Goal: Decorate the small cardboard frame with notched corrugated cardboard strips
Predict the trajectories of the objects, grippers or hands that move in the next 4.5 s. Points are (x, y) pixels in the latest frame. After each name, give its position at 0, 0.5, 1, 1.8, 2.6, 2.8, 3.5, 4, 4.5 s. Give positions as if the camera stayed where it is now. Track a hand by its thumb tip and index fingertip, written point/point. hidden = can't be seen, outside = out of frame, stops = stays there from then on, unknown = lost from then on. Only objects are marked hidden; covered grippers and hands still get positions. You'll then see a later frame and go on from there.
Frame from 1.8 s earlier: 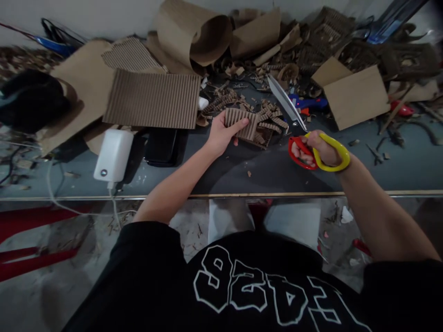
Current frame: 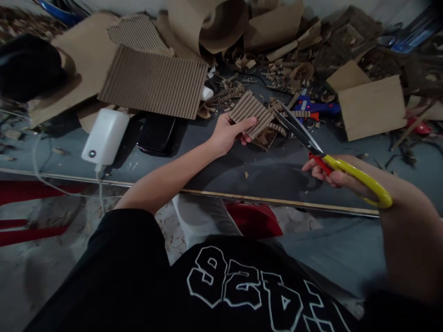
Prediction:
scissors with red and yellow handles: (318, 155) (317, 158) (312, 156) (306, 159) (302, 162) stops
small corrugated cardboard sheet: (251, 113) (258, 121) (247, 114) (257, 126) stops
left hand: (260, 116)/(248, 123) (265, 123)/(254, 132) (253, 110)/(246, 122) (268, 132)/(258, 135) (267, 133)/(257, 136) (265, 133)/(258, 135) (267, 138)/(256, 135) (265, 135)/(256, 134) (264, 132)/(255, 135)
right hand: (325, 173)/(306, 173) (323, 168)/(303, 179) (312, 171)/(309, 184) (299, 182)/(307, 184) (290, 180)/(303, 183) (287, 178)/(304, 184) (284, 177)/(308, 181) (285, 177)/(310, 179) (287, 183)/(301, 180)

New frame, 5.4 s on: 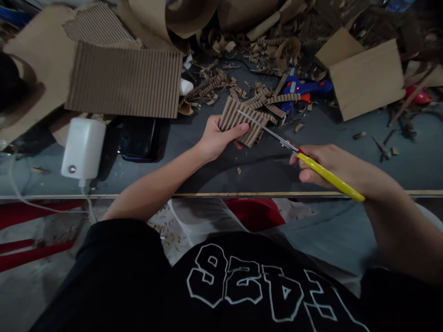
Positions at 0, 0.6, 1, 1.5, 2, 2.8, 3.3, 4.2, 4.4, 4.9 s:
scissors with red and yellow handles: (293, 148) (290, 148) (291, 147) (295, 151) (294, 153) (289, 154) (289, 151) (337, 142) stops
small corrugated cardboard sheet: (243, 120) (242, 119) (241, 119) (249, 127) (248, 129) (252, 142) (251, 138) (198, 56) (206, 61) (206, 61)
left hand: (251, 124)/(241, 129) (250, 125)/(239, 129) (244, 123)/(236, 125) (248, 130)/(241, 134) (247, 131)/(240, 135) (254, 140)/(243, 145) (255, 134)/(243, 138) (226, 80)/(221, 64) (235, 124)/(230, 96) (240, 137)/(230, 133)
right hand: (288, 171)/(298, 170) (274, 161)/(301, 170) (273, 158)/(309, 163) (274, 168)/(303, 168) (280, 165)/(308, 172) (265, 168)/(299, 173) (269, 157)/(300, 171) (347, 146)/(337, 139) (355, 141)/(362, 135) (311, 124)/(316, 128)

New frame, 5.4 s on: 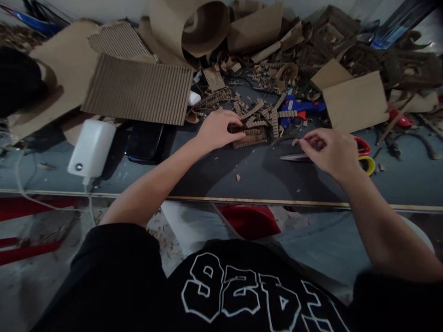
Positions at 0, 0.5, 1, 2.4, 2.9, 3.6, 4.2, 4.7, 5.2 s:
small square cardboard frame: (251, 135) (248, 138) (248, 138) (248, 133) (256, 170) (261, 167) stops
notched corrugated cardboard strip: hidden (256, 135) (264, 131) (241, 113) stops
left hand: (244, 135)/(243, 129) (237, 106)/(238, 100) (257, 136)/(253, 133) (238, 133)/(236, 132) (247, 162)/(249, 165) (255, 163)/(251, 152) (255, 168)/(257, 146) (254, 148)/(249, 148) (254, 149)/(245, 149)
right hand: (300, 142)/(302, 143) (302, 143)/(303, 146) (296, 143)/(300, 142) (300, 141)/(295, 147) (270, 169)/(269, 165) (272, 153)/(264, 150) (270, 148)/(264, 150) (274, 146)/(266, 141) (273, 149)/(269, 150)

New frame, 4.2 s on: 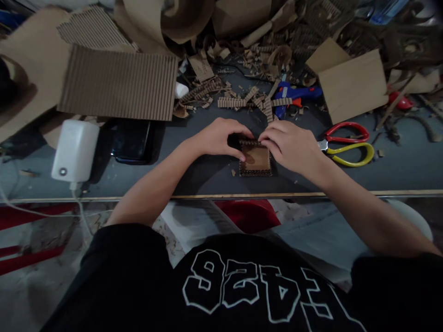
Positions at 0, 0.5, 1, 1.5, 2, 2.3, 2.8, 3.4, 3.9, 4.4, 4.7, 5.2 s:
notched corrugated cardboard strip: (251, 142) (257, 140) (256, 141) (257, 140) (257, 141) (256, 140) (254, 138) (252, 138) (252, 136) (252, 136) (251, 136) (252, 131)
left hand: (250, 162)/(253, 139) (249, 141)/(244, 141) (248, 142)/(240, 142) (251, 141)/(244, 140) (255, 141)/(242, 143) (249, 141)/(242, 140) (247, 140)/(251, 138) (245, 136)/(246, 134) (247, 142)/(248, 127) (242, 134)/(243, 133) (240, 136)/(242, 133) (245, 127)/(243, 126)
right hand: (266, 140)/(259, 143) (270, 138)/(261, 133) (269, 140)/(265, 142) (269, 142)/(265, 148) (264, 145)/(260, 145) (264, 144)/(259, 143) (264, 143)/(260, 141) (264, 141)/(260, 139) (264, 141)/(260, 138) (264, 142)/(260, 139) (263, 141)/(260, 139) (259, 137)/(258, 135)

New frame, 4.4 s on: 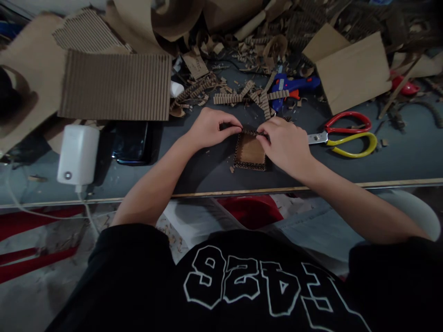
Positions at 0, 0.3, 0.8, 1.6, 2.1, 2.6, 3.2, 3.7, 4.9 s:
scissors with red and yellow handles: (323, 137) (323, 137) (323, 137) (323, 137) (315, 142) (318, 133) (326, 111) (293, 120) (283, 139)
notched corrugated cardboard strip: (249, 131) (248, 131) (249, 126) (234, 115) (230, 114) (228, 111) (229, 111) (227, 108) (236, 117)
left hand: (240, 130)/(241, 129) (238, 133)/(239, 129) (242, 123)/(240, 121) (235, 95)/(237, 112) (232, 94)/(237, 105) (233, 90)/(233, 103) (239, 93)/(236, 104) (239, 91)/(234, 104) (253, 108)/(239, 113)
right hand: (262, 137)/(258, 134) (261, 136)/(258, 134) (257, 132)/(255, 130) (308, 137)/(301, 139) (331, 145)/(331, 140) unknown

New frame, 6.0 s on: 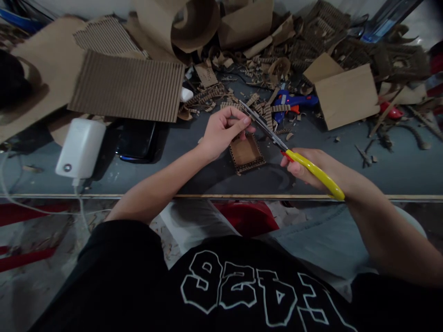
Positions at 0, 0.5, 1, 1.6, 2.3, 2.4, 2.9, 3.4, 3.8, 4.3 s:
scissors with red and yellow handles: (284, 148) (285, 149) (286, 146) (305, 132) (317, 129) (317, 128) (312, 132) (307, 129) (318, 108) (285, 130)
notched corrugated cardboard strip: (243, 129) (247, 130) (248, 129) (245, 138) (245, 141) (245, 141) (242, 128) (245, 128) (260, 133) (260, 148)
left hand: (257, 113)/(242, 122) (258, 120)/(246, 126) (257, 123)/(252, 130) (244, 140)/(244, 142) (244, 142)/(244, 121) (237, 140)/(236, 127) (240, 132)/(232, 133) (254, 118)/(245, 127) (269, 145)/(258, 144) (267, 160)/(266, 142)
right hand: (283, 162)/(289, 172) (277, 159)/(302, 173) (275, 149)/(295, 171) (289, 135)/(310, 159) (298, 137)/(322, 155) (299, 143)/(324, 155) (298, 144)/(321, 156) (296, 141)/(299, 155) (267, 142)/(289, 136) (260, 157)/(280, 148)

